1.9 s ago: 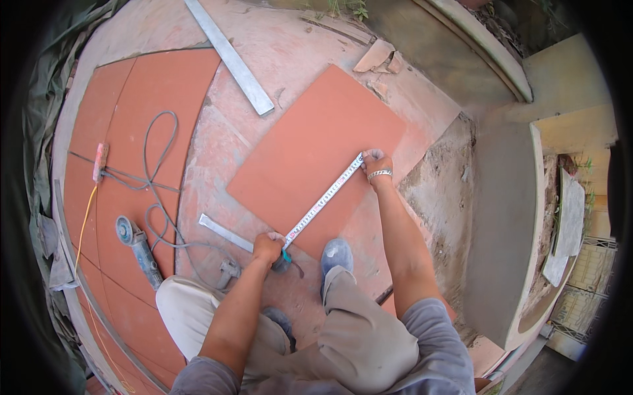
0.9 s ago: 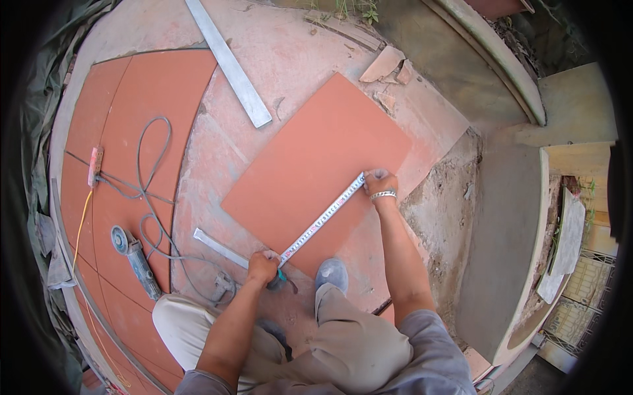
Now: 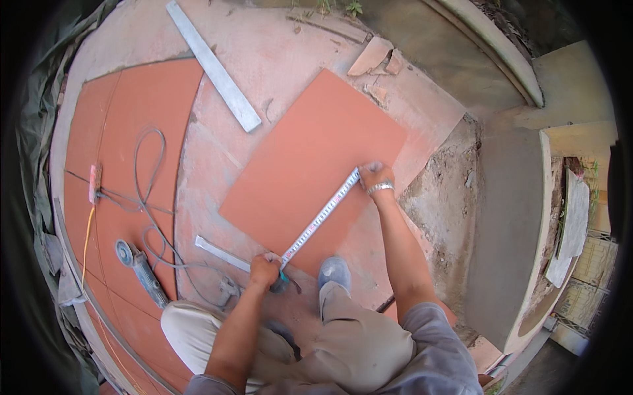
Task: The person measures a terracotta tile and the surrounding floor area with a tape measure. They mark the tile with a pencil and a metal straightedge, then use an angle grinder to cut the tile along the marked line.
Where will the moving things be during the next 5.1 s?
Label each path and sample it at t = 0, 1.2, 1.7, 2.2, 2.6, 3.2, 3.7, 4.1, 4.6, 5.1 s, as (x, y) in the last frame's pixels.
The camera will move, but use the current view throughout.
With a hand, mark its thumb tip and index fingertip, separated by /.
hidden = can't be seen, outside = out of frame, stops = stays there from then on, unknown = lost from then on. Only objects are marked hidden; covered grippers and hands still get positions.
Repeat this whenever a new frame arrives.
teal tape measure: (280, 281) (227, 255) (237, 228) (238, 229) (239, 229) (239, 229) (238, 228) (236, 228) (236, 228) (252, 216)
left hand: (281, 261)/(282, 262) (252, 248)/(249, 251) (251, 209)/(250, 217) (256, 214)/(252, 217) (258, 214)/(256, 216) (257, 214)/(254, 216) (254, 213)/(252, 216) (254, 213)/(252, 217) (254, 213)/(252, 217) (270, 200)/(266, 207)
right hand: (360, 167)/(363, 175) (377, 264)/(381, 257) (361, 292)/(383, 273) (365, 296)/(387, 275) unknown

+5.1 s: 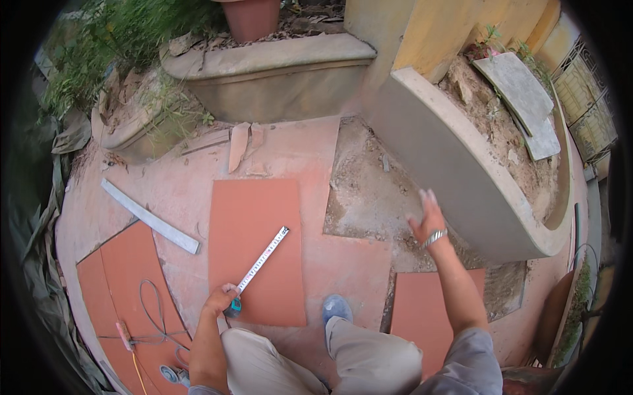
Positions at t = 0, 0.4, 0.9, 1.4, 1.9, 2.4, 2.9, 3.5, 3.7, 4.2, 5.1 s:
teal tape measure: (233, 306) (232, 229) (285, 142) (287, 143) (295, 133) stops
left hand: (239, 289)/(240, 295) (240, 210)/(238, 213) (292, 133)/(286, 131) stops
right hand: (410, 220)/(423, 192) (422, 118)/(435, 96) (426, 123)/(437, 99) (428, 125)/(439, 99) unknown

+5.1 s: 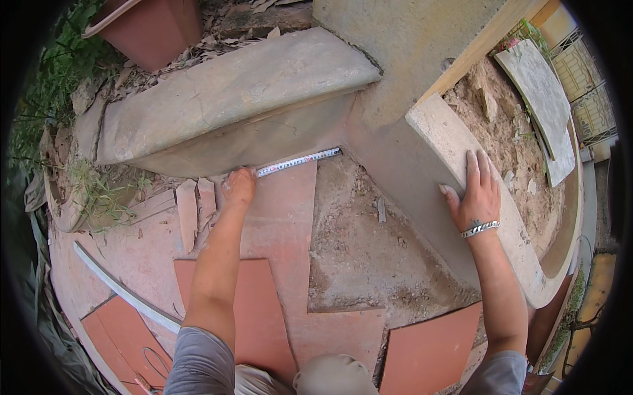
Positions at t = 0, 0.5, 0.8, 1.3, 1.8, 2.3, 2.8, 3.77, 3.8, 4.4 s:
teal tape measure: (258, 174) (206, 245) (155, 305) (149, 316) (167, 288) (168, 282) (167, 279) (171, 281) stops
left hand: (254, 175)/(250, 174) (217, 228)/(216, 228) (160, 289)/(162, 288) (157, 303)/(158, 301) (174, 277)/(176, 273) (180, 274)/(182, 271) (179, 273)/(181, 269) stops
right hand: (450, 190)/(473, 152) (453, 182)/(473, 148) (377, 211)/(382, 176) (228, 286)/(221, 277) (203, 277)/(200, 266) stops

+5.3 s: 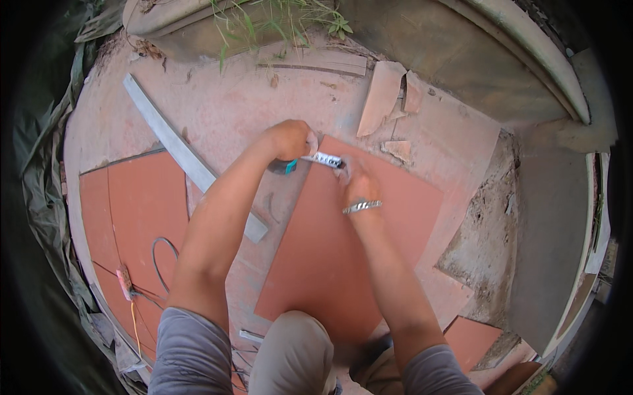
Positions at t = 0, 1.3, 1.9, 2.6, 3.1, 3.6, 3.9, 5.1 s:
teal tape measure: (284, 166) (262, 340) (267, 342) (273, 343) (279, 339) (271, 342) (269, 344) (257, 348)
left hand: (306, 151)/(311, 150) (270, 324)/(271, 322) (275, 328)/(275, 326) (274, 327)/(276, 327) (276, 319)/(278, 317) (273, 322)/(276, 321) (273, 323)/(276, 324) (264, 319)/(267, 320)
right hand: (339, 169)/(342, 157) (354, 160)/(353, 158) (360, 161)/(356, 157) (369, 147)/(363, 144) (368, 144)/(366, 142) (361, 157)/(352, 151) (359, 160)/(353, 157) (395, 168)/(385, 158)

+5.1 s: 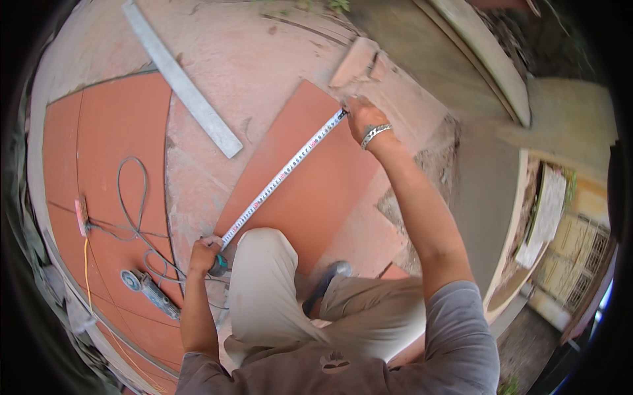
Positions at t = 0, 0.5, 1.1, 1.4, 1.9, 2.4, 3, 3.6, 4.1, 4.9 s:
teal tape measure: (219, 265) (223, 351) (210, 293) stops
long aluminium straightedge: (180, 83) (180, 83) (180, 83) (180, 83) (180, 83) (180, 83) (180, 83) (180, 83) (180, 83) (217, 114)
short metal bar: (208, 267) (208, 267) (208, 267) (208, 267) (208, 267) (208, 267) (208, 267) (223, 264) (352, 285) (383, 258)
left hand: (220, 244)/(222, 246) (227, 311)/(240, 317) (203, 271)/(200, 272) (195, 281)/(189, 273) unknown
right hand: (355, 114)/(349, 106) (386, 278)/(377, 266) (342, 285)/(344, 264) (339, 291)/(342, 273) (297, 319)/(296, 304) (311, 329)/(310, 313) (321, 344)/(324, 330) (333, 355)/(332, 342) (348, 306)/(362, 274) (372, 262)/(373, 247)

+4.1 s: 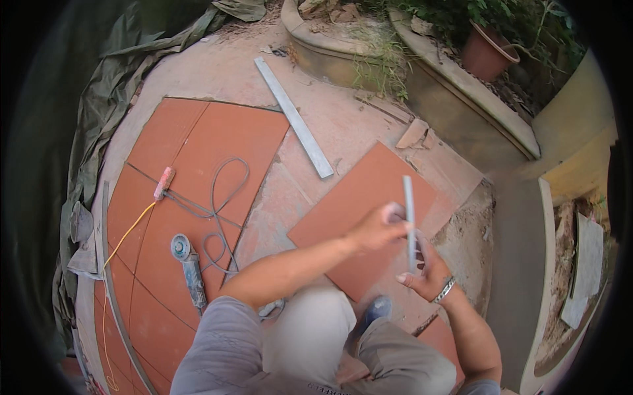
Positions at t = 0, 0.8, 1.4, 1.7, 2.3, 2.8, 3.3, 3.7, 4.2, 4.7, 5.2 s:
long aluminium straightedge: (295, 118) (327, 138) (386, 224) (384, 229) (391, 223) (395, 224) (393, 224) (393, 223) (394, 222) stops
short metal bar: (409, 223) (435, 283) (427, 301) (422, 311) (416, 308) (422, 311) (421, 312) (419, 312) (420, 313) stops
left hand: (410, 227)/(409, 221) (353, 186)/(351, 187) (387, 251)/(371, 248) (378, 206)/(362, 195) (379, 209)/(369, 197) (382, 196)/(371, 170) stops
right hand: (403, 271)/(416, 236) (420, 294)/(422, 282) (396, 327)/(408, 315) (390, 337)/(406, 325) (383, 332)/(400, 318) (383, 332)/(400, 322) (384, 334)/(400, 322) (382, 334)/(401, 321) (384, 335)/(403, 321) stops

